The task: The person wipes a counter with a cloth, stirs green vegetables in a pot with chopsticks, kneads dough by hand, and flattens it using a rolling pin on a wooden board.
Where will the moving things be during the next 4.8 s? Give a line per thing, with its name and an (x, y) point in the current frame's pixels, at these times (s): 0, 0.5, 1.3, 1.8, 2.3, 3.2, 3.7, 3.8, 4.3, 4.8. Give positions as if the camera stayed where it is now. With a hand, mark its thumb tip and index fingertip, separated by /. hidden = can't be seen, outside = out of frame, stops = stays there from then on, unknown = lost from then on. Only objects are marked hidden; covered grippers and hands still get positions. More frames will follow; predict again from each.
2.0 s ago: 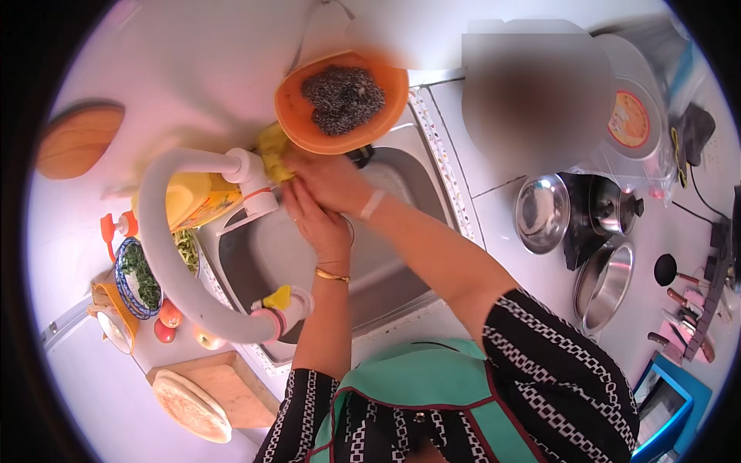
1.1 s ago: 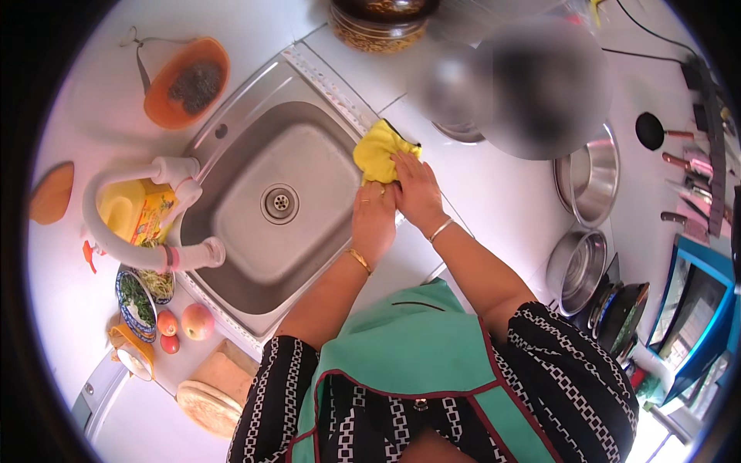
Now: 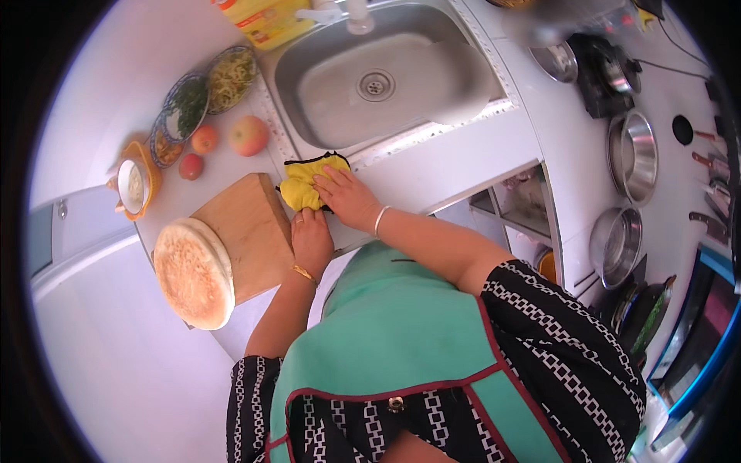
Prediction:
yellow cloth: (309, 183) (485, 114) (340, 242) (269, 255) (342, 253) hidden hidden hidden hidden hidden
left hand: (319, 223)/(319, 215) (468, 151)/(471, 148) (341, 244)/(338, 243) (333, 241)/(330, 231) (341, 271)/(339, 262) (320, 431)/(317, 427) (353, 456)/(352, 455) (362, 460)/(362, 459) outside outside
right hand: (330, 200)/(317, 185) (486, 143)/(483, 125) (340, 243)/(345, 228) (320, 206)/(313, 189) (379, 184)/(366, 177) (274, 403)/(275, 402) (304, 454)/(307, 454) (316, 462)/(320, 462) outside outside

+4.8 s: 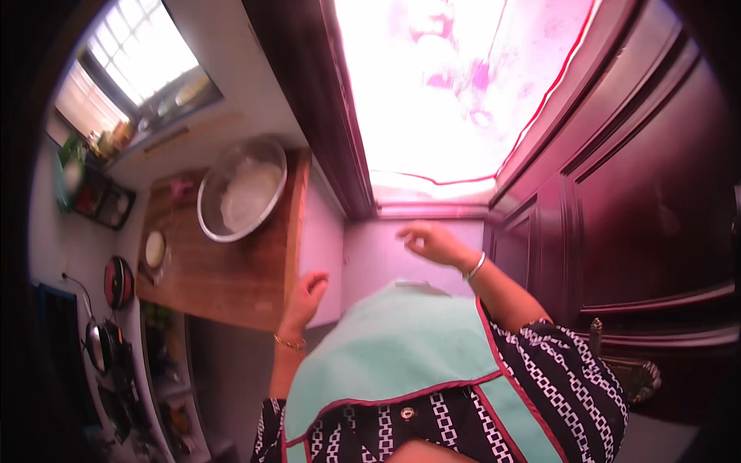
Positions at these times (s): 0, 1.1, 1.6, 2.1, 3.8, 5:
left hand: (325, 284)/(327, 277) (291, 318)/(293, 311) (254, 402)/(249, 397) (293, 403)/(288, 399) (295, 437)/(287, 431) (199, 462)/(196, 458)
right hand: (408, 245)/(399, 236) (374, 253)/(366, 248) (245, 277)/(232, 279) (268, 295)/(257, 298) (272, 352)/(260, 352) (167, 412)/(165, 415)

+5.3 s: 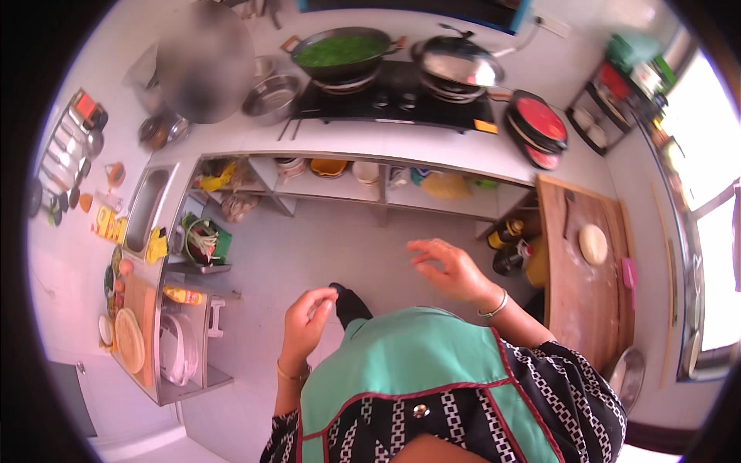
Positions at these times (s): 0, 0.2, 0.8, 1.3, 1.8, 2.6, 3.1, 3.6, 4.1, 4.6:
pair of dark chopsticks: (289, 127) (289, 127) (289, 127) (289, 128) (261, 123) (145, 104) (99, 141) (90, 140) (92, 121) (101, 120)
wire skimmer with steel handle: hidden hidden hidden hidden hidden (79, 145) (79, 145) (82, 142) (84, 129) (102, 127)
left hand: (326, 303)/(329, 293) (284, 237)/(289, 229) (270, 153)/(271, 150) (291, 147)/(290, 145) (252, 150)/(251, 156) (142, 115)/(147, 115) (89, 163)/(92, 162) (93, 160)/(96, 157) (92, 148)/(97, 141) (102, 148)/(108, 140)
right hand: (420, 269)/(409, 247) (365, 214)/(357, 192) (296, 158)/(298, 148) (287, 153)/(298, 141) (261, 137)/(260, 131) (150, 109)/(149, 108) (88, 136)/(86, 139) (76, 137)/(77, 140) (75, 129)/(76, 131) (104, 126)/(102, 125)

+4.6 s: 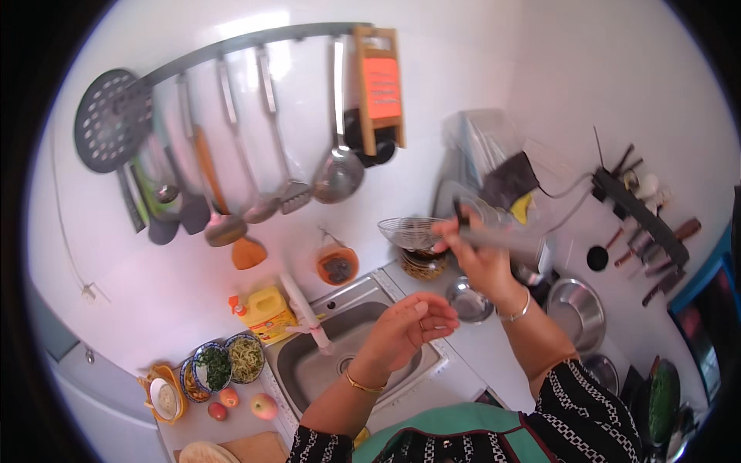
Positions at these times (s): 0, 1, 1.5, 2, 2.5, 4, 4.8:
pair of dark chopsticks: (461, 216) (648, 441) (678, 429) (666, 386) (680, 422) (667, 400) (678, 403)
wire skimmer with steel handle: (446, 235) (598, 404) (664, 392) stops
left hand: (423, 303)/(447, 300) (572, 412)/(568, 417) (647, 408)/(650, 404) (650, 393)/(651, 389) (651, 398)/(653, 396) stops
right hand: (451, 239)/(446, 227) (650, 439)/(649, 439) unknown

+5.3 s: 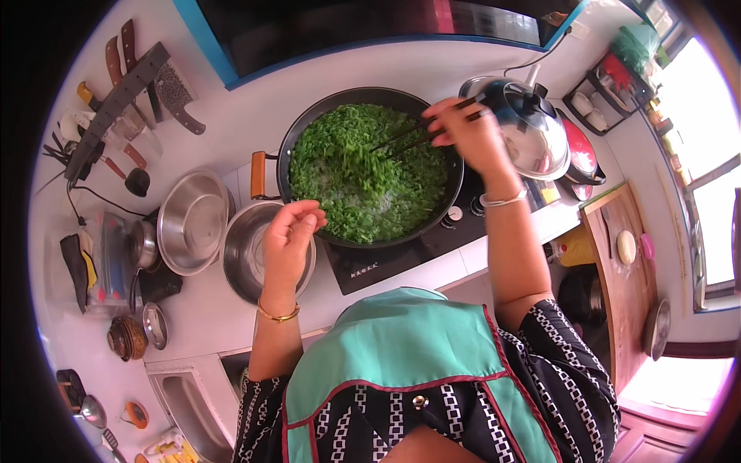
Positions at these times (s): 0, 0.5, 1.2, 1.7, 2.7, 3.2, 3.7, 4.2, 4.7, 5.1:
pair of dark chopsticks: (426, 131) (363, 124) (357, 145) (340, 145) (374, 91) (332, 188) (453, 168) (459, 153) (464, 113) (406, 151)
left hand: (312, 216)/(319, 204) (289, 237)/(292, 225) (285, 251)/(288, 237) (278, 265)/(281, 253) (289, 248)/(294, 236) (279, 251)/(284, 239) (291, 247)/(295, 235) (299, 247)/(303, 235) (293, 252)/(298, 240) (285, 254)/(289, 241)
right hand: (446, 107)/(434, 113) (367, 116)/(366, 127) (363, 125)/(359, 132) (349, 118)/(347, 126) (365, 82)/(366, 92) (364, 162)/(360, 166) (443, 162)/(440, 171) (468, 130)/(460, 134) (455, 100)/(448, 102) (422, 134)/(415, 142)

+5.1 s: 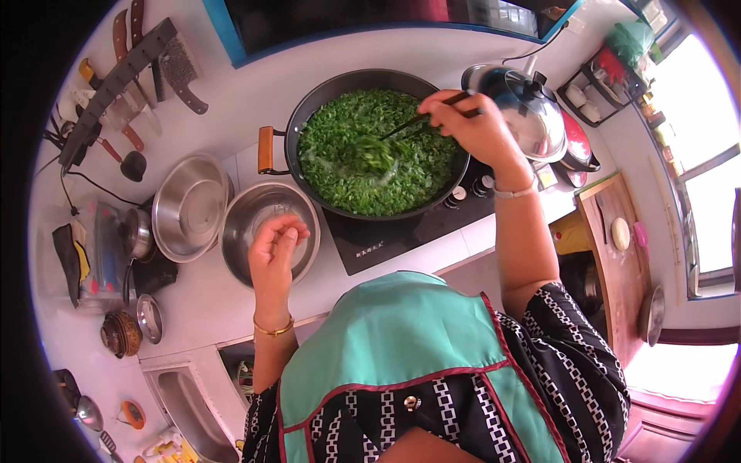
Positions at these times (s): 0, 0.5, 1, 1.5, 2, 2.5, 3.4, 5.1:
pair of dark chopsticks: (426, 118) (445, 103) (400, 150) (281, 255) (335, 271) (410, 291) hidden hidden
left hand: (292, 230)/(296, 218) (297, 229)/(303, 218) (299, 230)/(305, 218) (250, 273)/(253, 265) (315, 257)/(318, 248) (530, 317)/(532, 311) (604, 283)/(598, 285) (615, 286)/(608, 286)
right hand: (432, 109)/(425, 118) (451, 85)/(446, 91) (445, 142)/(435, 146) (307, 268)/(302, 266) (333, 264)/(321, 243) (523, 318)/(533, 296) (599, 280)/(603, 267) (609, 284)/(606, 278)

